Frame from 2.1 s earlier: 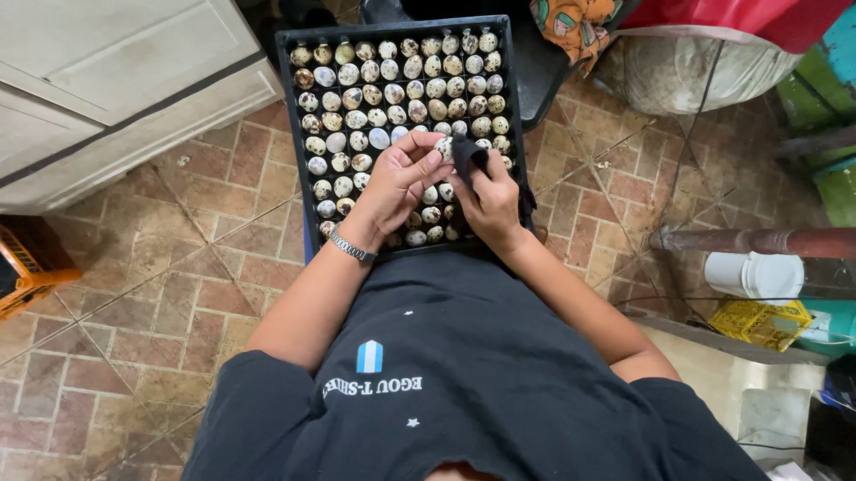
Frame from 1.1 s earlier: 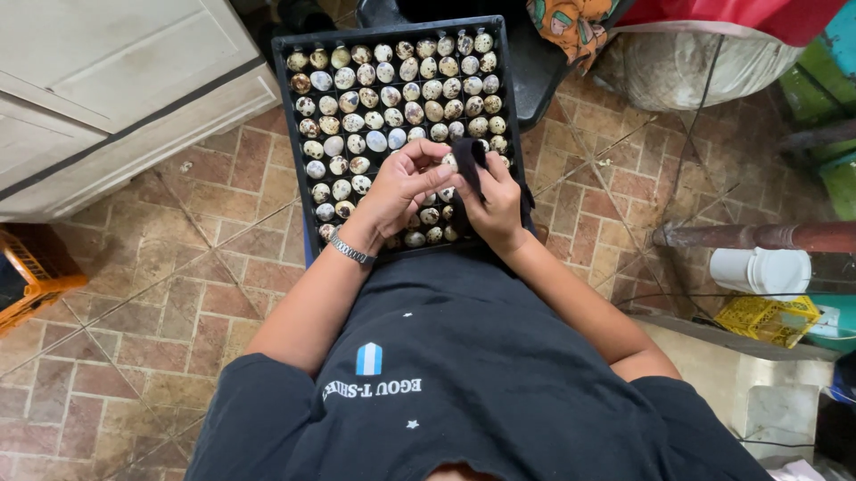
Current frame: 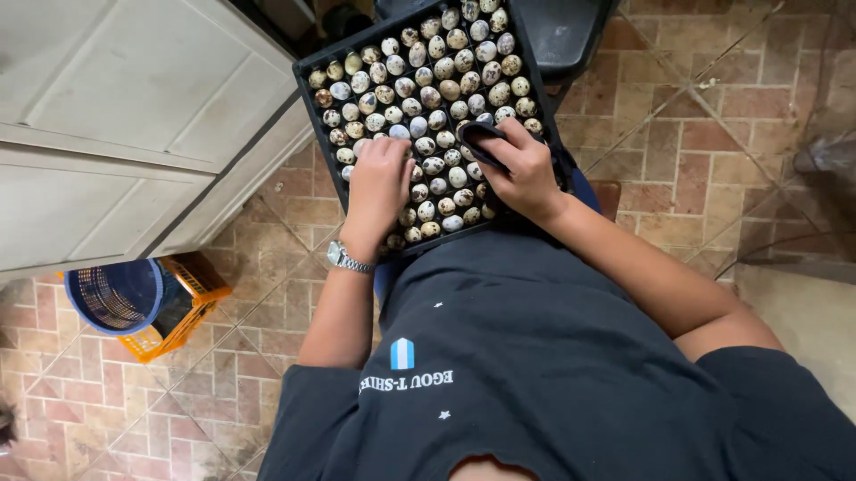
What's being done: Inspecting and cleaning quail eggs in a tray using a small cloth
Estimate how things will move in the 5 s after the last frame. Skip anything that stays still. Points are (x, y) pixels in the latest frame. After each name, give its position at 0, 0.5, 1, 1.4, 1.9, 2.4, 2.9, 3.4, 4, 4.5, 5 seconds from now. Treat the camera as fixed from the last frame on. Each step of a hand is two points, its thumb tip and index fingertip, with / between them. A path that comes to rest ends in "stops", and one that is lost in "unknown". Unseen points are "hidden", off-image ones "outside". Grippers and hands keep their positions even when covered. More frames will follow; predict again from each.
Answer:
small black cloth: (479, 139) (481, 139) (477, 142) (476, 143) (478, 142) (465, 142) (458, 148) (460, 134) (454, 134) (451, 143) (460, 143)
left hand: (411, 161)/(412, 145) (408, 156)/(412, 144) (422, 143)/(425, 147) (415, 143)/(423, 151) (423, 154)/(409, 148) (430, 130)/(437, 116) (436, 129)/(443, 116) (433, 136)/(441, 119) (440, 140)/(446, 124) (440, 147)/(435, 135) (449, 149)/(447, 133)
right hand: (476, 148)/(474, 145) (476, 148)/(472, 144) (474, 151)/(471, 145) (476, 158)/(472, 142) (479, 157)/(476, 141) (473, 157)/(465, 158) (468, 159)/(457, 161) (467, 157)/(457, 144) (458, 159)/(450, 138) (448, 172)/(447, 146) (457, 161)/(454, 141)

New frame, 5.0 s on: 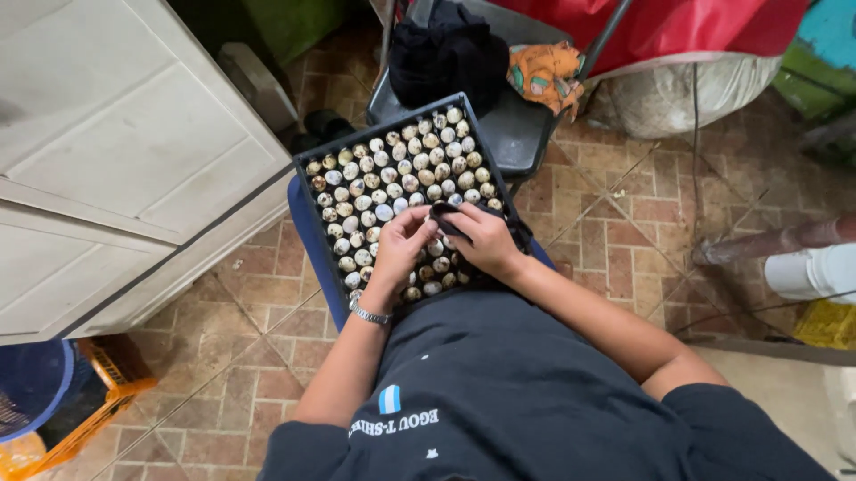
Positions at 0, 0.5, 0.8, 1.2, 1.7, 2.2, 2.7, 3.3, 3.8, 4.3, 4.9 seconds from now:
left hand: (435, 222)/(433, 210) (429, 218)/(431, 197) (417, 214)/(418, 202) (422, 217)/(421, 198) (428, 217)/(424, 191) (417, 213)/(419, 201) (431, 222)/(427, 205) (426, 220)/(424, 198) (429, 223)/(428, 213) (439, 229)/(443, 220) (426, 221)/(426, 213)

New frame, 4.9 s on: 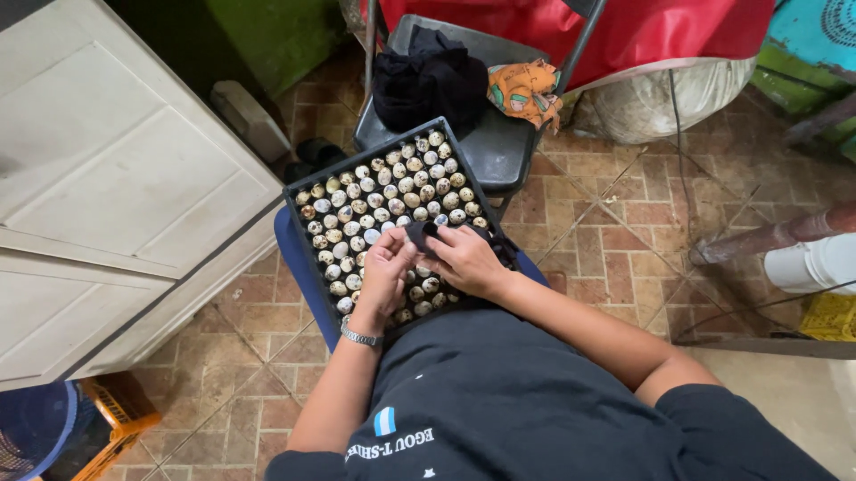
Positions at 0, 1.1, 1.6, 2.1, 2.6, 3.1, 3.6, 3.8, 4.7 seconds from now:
right hand: (420, 259)/(426, 245) (422, 265)/(421, 249) (421, 260)/(421, 239) (431, 253)/(425, 237) stops

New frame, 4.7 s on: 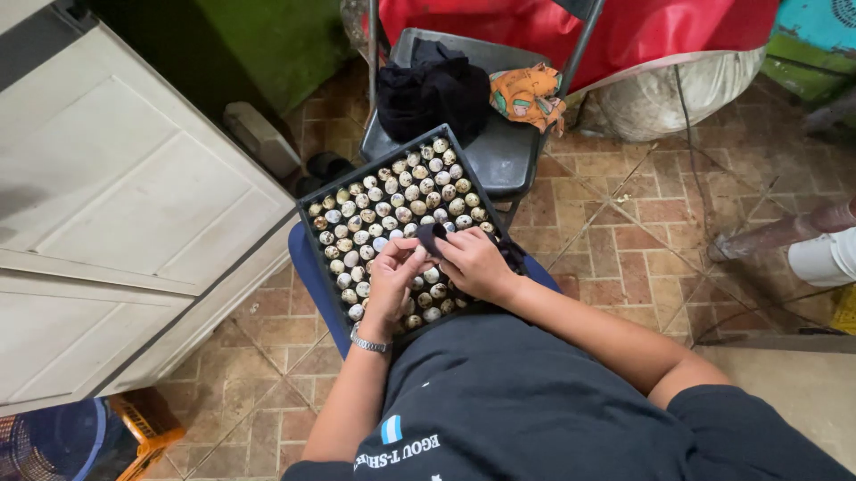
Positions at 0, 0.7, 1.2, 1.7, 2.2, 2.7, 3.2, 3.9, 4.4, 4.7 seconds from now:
speckled quail egg: (423, 250) (407, 238) (409, 242) (408, 240) (403, 239) (417, 251) (412, 246) stops
left hand: (423, 251)/(420, 242) (408, 242)/(405, 230) (410, 244)/(409, 232) (409, 243)/(408, 232) (397, 241)/(398, 229) (418, 251)/(418, 239) (416, 247)/(418, 235) (412, 246)/(414, 235) (404, 243)/(408, 233) (411, 246)/(414, 231)

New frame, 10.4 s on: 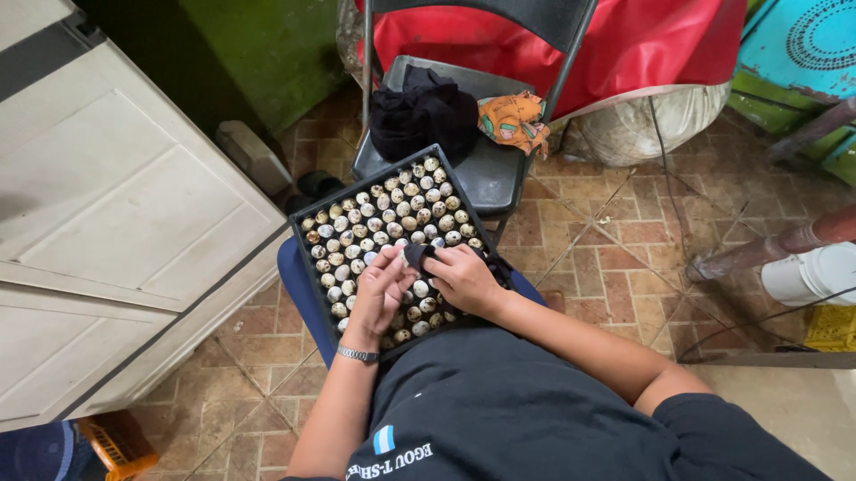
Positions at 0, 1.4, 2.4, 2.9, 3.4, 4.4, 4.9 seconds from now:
left hand: (399, 260)/(404, 249) (405, 258)/(408, 249) (415, 268)/(414, 259) (414, 268)/(414, 258) (414, 267)/(415, 258) (407, 261)/(408, 250) (398, 258)/(403, 249)

